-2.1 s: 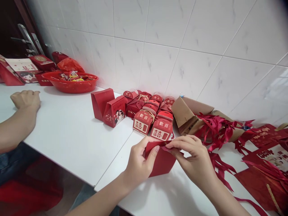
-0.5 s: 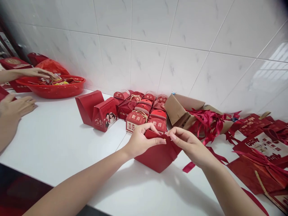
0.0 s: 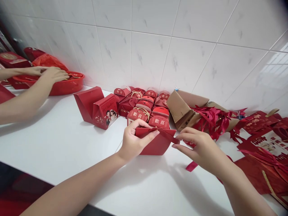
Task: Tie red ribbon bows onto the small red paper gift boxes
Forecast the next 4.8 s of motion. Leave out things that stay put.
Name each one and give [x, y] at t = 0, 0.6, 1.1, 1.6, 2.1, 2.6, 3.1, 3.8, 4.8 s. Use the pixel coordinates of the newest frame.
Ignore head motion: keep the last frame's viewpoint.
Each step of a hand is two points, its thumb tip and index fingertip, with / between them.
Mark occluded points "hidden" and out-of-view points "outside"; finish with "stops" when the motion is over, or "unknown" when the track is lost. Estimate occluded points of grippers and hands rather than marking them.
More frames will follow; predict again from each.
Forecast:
plain red paper gift box: [156, 142] [167, 151] [162, 154] [163, 155] [165, 154] [162, 151] [164, 151] [160, 151] [206, 125]
red strap handle with gold stud: [170, 136] [176, 139] [181, 154] [184, 156] [182, 166] [176, 159] [177, 161] [173, 155] [245, 108]
left hand: [158, 132]/[150, 130] [165, 151]/[160, 146] [170, 160]/[163, 155] [169, 156]/[162, 151] [170, 159]/[169, 155] [166, 151]/[165, 149] [166, 153]/[163, 154] [160, 147]/[152, 146] [153, 131]/[152, 126]
right hand: [175, 144]/[175, 144] [191, 132]/[184, 132] [172, 146]/[165, 138] [172, 154]/[167, 148] [173, 165]/[166, 151] [172, 159]/[164, 150] [171, 165]/[165, 154] [171, 154]/[164, 151] [229, 114]/[227, 108]

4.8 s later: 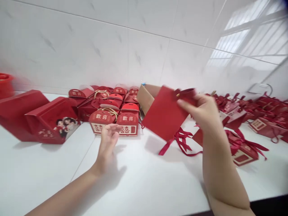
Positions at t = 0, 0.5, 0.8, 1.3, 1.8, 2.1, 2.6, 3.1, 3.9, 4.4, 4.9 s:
plain red paper gift box: [165, 114] [262, 107] hidden hidden hidden hidden hidden hidden hidden hidden hidden
red gift box with wedding couple picture: [56, 122] [56, 122] [56, 122] [56, 122] [56, 122] [56, 122] [56, 122] [56, 122] [62, 128] [139, 155] [140, 158]
red strap handle with gold stud: [187, 94] outside hidden hidden hidden hidden hidden hidden hidden hidden hidden
red gift box with gold tassel and bow: [208, 138] [208, 138] [208, 138] [208, 138] [207, 135] [208, 128] [220, 126] [227, 129] stops
red double-happiness gift box with bow: [243, 152] [243, 152] [243, 152] [243, 152] [242, 146] [240, 137] [252, 136] [255, 140] stops
left hand: [116, 132]/[117, 127] [120, 131]/[122, 128] [123, 133]/[122, 128] [128, 134]/[124, 129] [128, 136]/[124, 128] [124, 131]/[119, 125] [124, 134]/[120, 126] [120, 139]/[120, 133] [31, 122]/[2, 113] [123, 153]/[113, 133] [136, 147]/[135, 150]
right hand: [178, 101]/[177, 96] [283, 103]/[276, 96] unknown

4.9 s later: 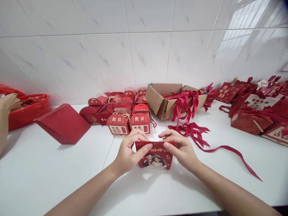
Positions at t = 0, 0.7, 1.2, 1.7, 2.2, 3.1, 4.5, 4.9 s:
red gift box with wedding couple picture: [155, 155] [155, 157] [151, 155] [150, 155] [151, 155] [151, 155] [152, 157] [148, 151]
red strap handle with gold stud: hidden hidden hidden hidden hidden hidden [227, 95] [190, 131]
cardboard box of red ribbons: [175, 101] [184, 99] [193, 106] [194, 108] stops
left hand: [150, 144]/[149, 147] [147, 160]/[150, 157] [146, 158]/[149, 155] [144, 156]/[149, 153] [145, 156]/[149, 154] [146, 156]/[150, 153] [145, 151]/[149, 150] [140, 141]/[140, 142]
right hand: [164, 146]/[160, 147] [173, 125]/[169, 122] [178, 111]/[175, 108] [204, 111]/[196, 109] [193, 123]/[182, 119] [206, 114]/[194, 109] [225, 92]/[223, 81] [201, 127]/[198, 134]

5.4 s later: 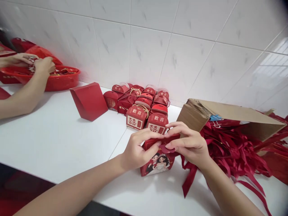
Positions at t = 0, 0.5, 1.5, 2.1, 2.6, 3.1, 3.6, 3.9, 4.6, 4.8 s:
red gift box with wedding couple picture: [158, 158] [160, 150] [160, 150] [158, 154] [157, 155] [159, 156] [160, 153] [158, 152] [158, 154] [158, 155]
red strap handle with gold stud: [167, 148] [175, 170] [163, 208] [178, 153] [169, 152] [169, 150] [163, 146] [162, 148] [142, 147] [148, 135]
left hand: [159, 142]/[165, 139] [171, 167]/[172, 162] [159, 188]/[165, 205] [156, 140]/[154, 120] [157, 142]/[157, 143] [161, 149]/[157, 146] [161, 150]/[154, 133] [161, 156]/[153, 148] [131, 150]/[132, 152] [136, 130]/[134, 130]
right hand: [173, 148]/[167, 150] [181, 163]/[173, 169] [166, 211]/[164, 214] [174, 147]/[169, 150] [167, 145]/[164, 144] [163, 142]/[164, 130] [162, 138]/[166, 128] [163, 137]/[167, 128] [163, 138]/[166, 128] [163, 140]/[167, 130]

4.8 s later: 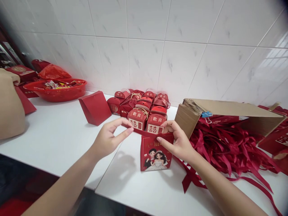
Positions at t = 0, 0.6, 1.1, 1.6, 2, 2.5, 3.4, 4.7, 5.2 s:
red gift box with wedding couple picture: [157, 152] [150, 148] [144, 148] [140, 148] [138, 147] [140, 134] [143, 137] hidden outside
red strap handle with gold stud: [145, 133] [144, 135] [142, 131] [137, 134] [135, 136] [135, 137] [134, 142] hidden outside
left hand: [134, 129]/[132, 130] [150, 140]/[155, 134] [155, 141]/[155, 137] [152, 142]/[153, 139] [151, 146]/[152, 144] [147, 149]/[150, 142] [147, 148]/[148, 148] [145, 145]/[145, 131] [143, 133]/[145, 128]
right hand: [160, 138]/[162, 129] [159, 152]/[161, 146] [157, 153]/[162, 142] [157, 156]/[162, 145] [157, 155]/[162, 145] [160, 147]/[157, 149] [156, 150]/[151, 144] unknown

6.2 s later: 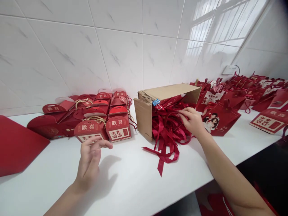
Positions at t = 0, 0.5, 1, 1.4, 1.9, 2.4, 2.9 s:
red strap handle with gold stud: [176, 113] [178, 96] [116, 99] [94, 119] [75, 109] [86, 106] [101, 101]
left hand: [99, 148]/[99, 140] [96, 150]/[101, 139] [121, 124]/[123, 113] [122, 122]/[119, 122] [114, 116]/[114, 112] [110, 125]/[121, 127] [110, 124]/[119, 128]
right hand: [180, 113]/[176, 112] [194, 95]/[187, 90] [140, 93]/[133, 96] [126, 111]/[118, 109] [119, 113]/[102, 109] [118, 122]/[110, 115] [116, 127]/[121, 118]

